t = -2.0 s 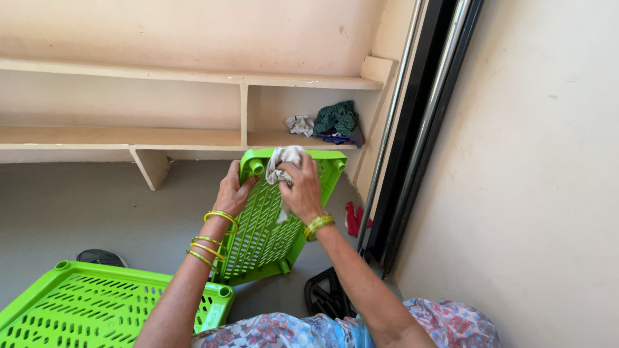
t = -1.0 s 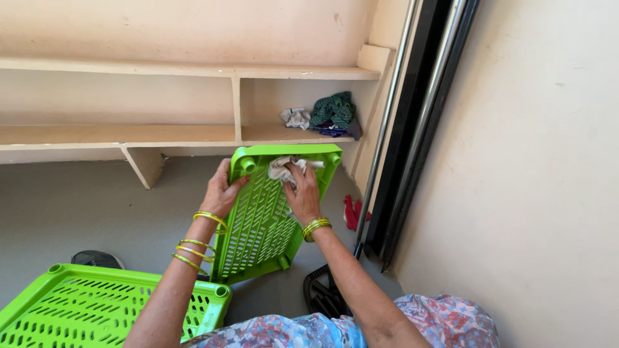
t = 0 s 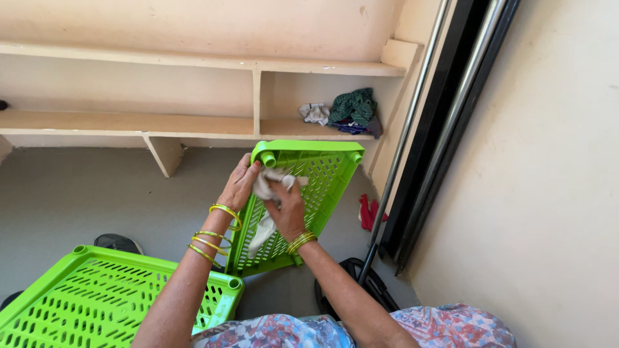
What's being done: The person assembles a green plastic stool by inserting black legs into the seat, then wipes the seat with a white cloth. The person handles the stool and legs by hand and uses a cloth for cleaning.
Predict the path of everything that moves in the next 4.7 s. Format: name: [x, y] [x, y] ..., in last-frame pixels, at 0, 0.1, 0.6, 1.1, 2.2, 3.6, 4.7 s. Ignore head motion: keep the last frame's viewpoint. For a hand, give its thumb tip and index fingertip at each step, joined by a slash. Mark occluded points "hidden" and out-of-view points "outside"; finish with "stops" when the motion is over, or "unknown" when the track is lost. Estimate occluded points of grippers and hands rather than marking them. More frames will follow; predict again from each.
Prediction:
green perforated plastic seat panel: [293, 205] [294, 204] [294, 202] [289, 201] [292, 201] [307, 205] [308, 209]
white wiping cloth: [270, 191] [258, 214] [245, 252] [265, 220] [308, 175] [304, 162] [302, 165]
left hand: [258, 163]/[263, 160] [259, 162]/[264, 160] [265, 161]/[267, 155] [255, 159]/[258, 156] [243, 179]/[243, 164] [463, 344]/[471, 284] [406, 287]/[376, 237]
right hand: [265, 200]/[268, 180] [252, 220]/[251, 200] [253, 262]/[243, 248] [266, 235]/[266, 218] [297, 184]/[309, 170] [311, 175]/[309, 157] [310, 182]/[307, 163]

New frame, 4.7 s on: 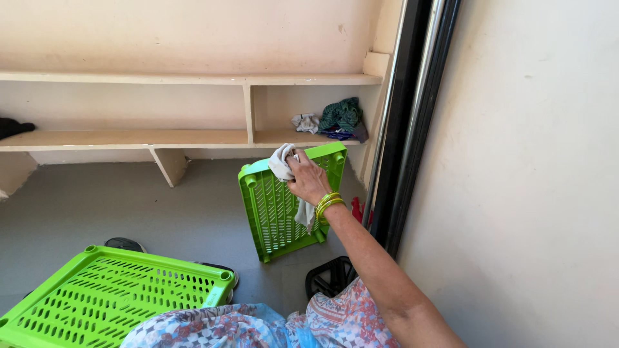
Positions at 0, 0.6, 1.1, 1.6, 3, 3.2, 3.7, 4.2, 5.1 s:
green perforated plastic seat panel: [290, 203] [290, 207] [288, 202] [285, 205] [275, 211] [276, 210] [276, 213] [272, 215] [268, 215]
white wiping cloth: [283, 164] [285, 169] [269, 170] [284, 160] [276, 162] [292, 148] [286, 177] [248, 184] [283, 188]
left hand: [325, 232]/[292, 190] [279, 180]/[269, 140] [259, 186]/[256, 166] [255, 186]/[251, 167] [260, 185]/[243, 168] [258, 190]/[243, 171] [245, 194]/[231, 176] [240, 192]/[227, 174] [225, 194]/[216, 178]
right hand: [291, 179]/[287, 162] [294, 186]/[289, 167] [280, 176]/[272, 168] [288, 173]/[276, 161] [273, 173]/[275, 156] [298, 140]/[296, 136] [287, 193]/[293, 182] [259, 198]/[255, 185] [289, 207]/[285, 190]

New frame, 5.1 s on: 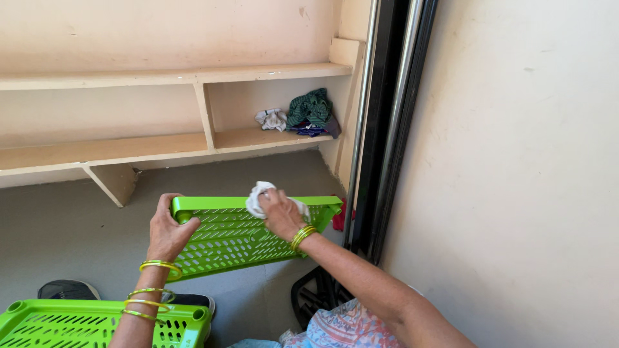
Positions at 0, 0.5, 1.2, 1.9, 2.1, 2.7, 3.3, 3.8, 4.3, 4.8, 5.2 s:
green perforated plastic seat panel: [247, 235] [241, 242] [274, 247] [281, 214] [261, 218] [246, 227] [263, 223] [260, 226] [262, 224] [264, 222] [266, 219]
white wiping cloth: [260, 199] [314, 199] [280, 187] [289, 159] [312, 158] [279, 165] [232, 193] [256, 187] [281, 177] [224, 207] [234, 239]
left hand: [194, 219]/[180, 200] [173, 229]/[163, 210] [266, 213]/[256, 199] [254, 185]/[250, 179] [222, 189]/[220, 186] [212, 173]/[194, 166] [219, 181]/[204, 183] [219, 186]/[205, 183] [222, 191]/[210, 186] [215, 188]/[205, 186] [217, 189]/[207, 184]
right hand: [269, 220]/[263, 202] [324, 206]/[317, 197] [283, 184]/[282, 184] [295, 175]/[296, 154] [311, 168]/[313, 154] [269, 174]/[280, 157] [232, 201]/[234, 186] [250, 194]/[259, 176] [273, 188]/[283, 166] [220, 225]/[221, 200] [238, 256]/[231, 238]

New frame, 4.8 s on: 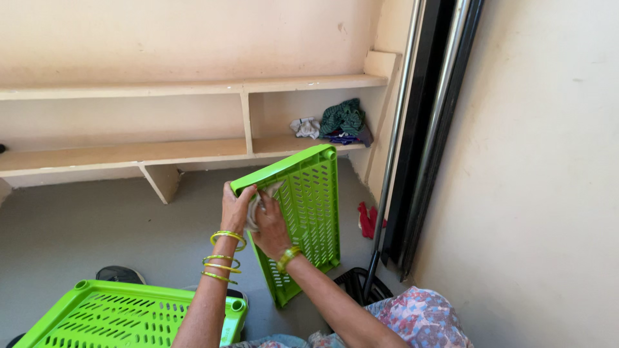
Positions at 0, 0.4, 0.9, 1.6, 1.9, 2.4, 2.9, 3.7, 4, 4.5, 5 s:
white wiping cloth: [258, 206] [265, 237] [261, 229] [273, 252] [272, 229] [282, 206] [295, 235] [310, 205] [310, 198] [326, 164] [316, 176]
left hand: [252, 187]/[243, 185] [254, 188]/[244, 184] [256, 188]/[245, 182] [260, 187]/[248, 181] [261, 186]/[249, 179] [264, 189]/[253, 182] [262, 185]/[251, 180] [263, 188]/[253, 183] stops
right hand: [254, 223]/[257, 200] [268, 254]/[263, 237] [258, 241]/[259, 227] [276, 249]/[282, 239] [272, 236]/[271, 228] [284, 209]/[285, 195] [294, 239]/[295, 231] [311, 207]/[316, 194] [313, 205]/[316, 190] [327, 171]/[335, 159] [311, 186]/[317, 175]

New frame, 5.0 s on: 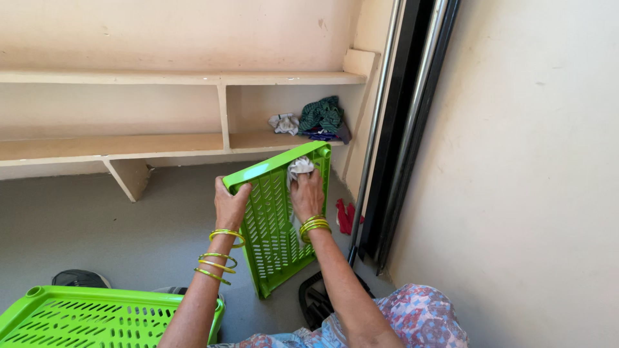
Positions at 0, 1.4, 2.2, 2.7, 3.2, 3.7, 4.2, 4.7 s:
white wiping cloth: [299, 170] [300, 200] [278, 213] [298, 135] [280, 169] [253, 181] [292, 163] [292, 161]
right hand: [294, 181]/[300, 169] [295, 212]/[300, 195] [275, 226]/[284, 201] [298, 131]/[305, 117] [286, 174]/[279, 160] [259, 188]/[252, 174] [292, 166]/[297, 156] [293, 167]/[298, 158]

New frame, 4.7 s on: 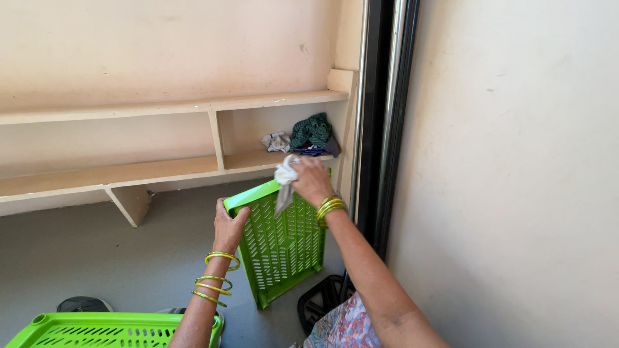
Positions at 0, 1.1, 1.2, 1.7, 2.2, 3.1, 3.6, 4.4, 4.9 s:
green perforated plastic seat panel: [280, 237] [281, 234] [281, 235] [266, 238] [263, 231] [248, 235] [242, 234] stops
white wiping cloth: [285, 175] [332, 182] [331, 183] [315, 176] [278, 177] [274, 177] [276, 195] [257, 194] [261, 195]
left hand: [246, 207]/[234, 202] [243, 208]/[233, 201] [242, 209]/[234, 201] [214, 205]/[204, 190] [248, 213]/[236, 188] [238, 206]/[225, 191] [226, 204]/[210, 191] [231, 198]/[215, 188] [231, 199]/[216, 189]
right hand: [286, 180]/[291, 171] [335, 190]/[332, 181] [330, 198]/[328, 186] [314, 179]/[313, 170] [280, 179]/[280, 159] [275, 168]/[271, 158] [271, 194]/[269, 185] [256, 202]/[254, 190] [258, 200]/[256, 190]

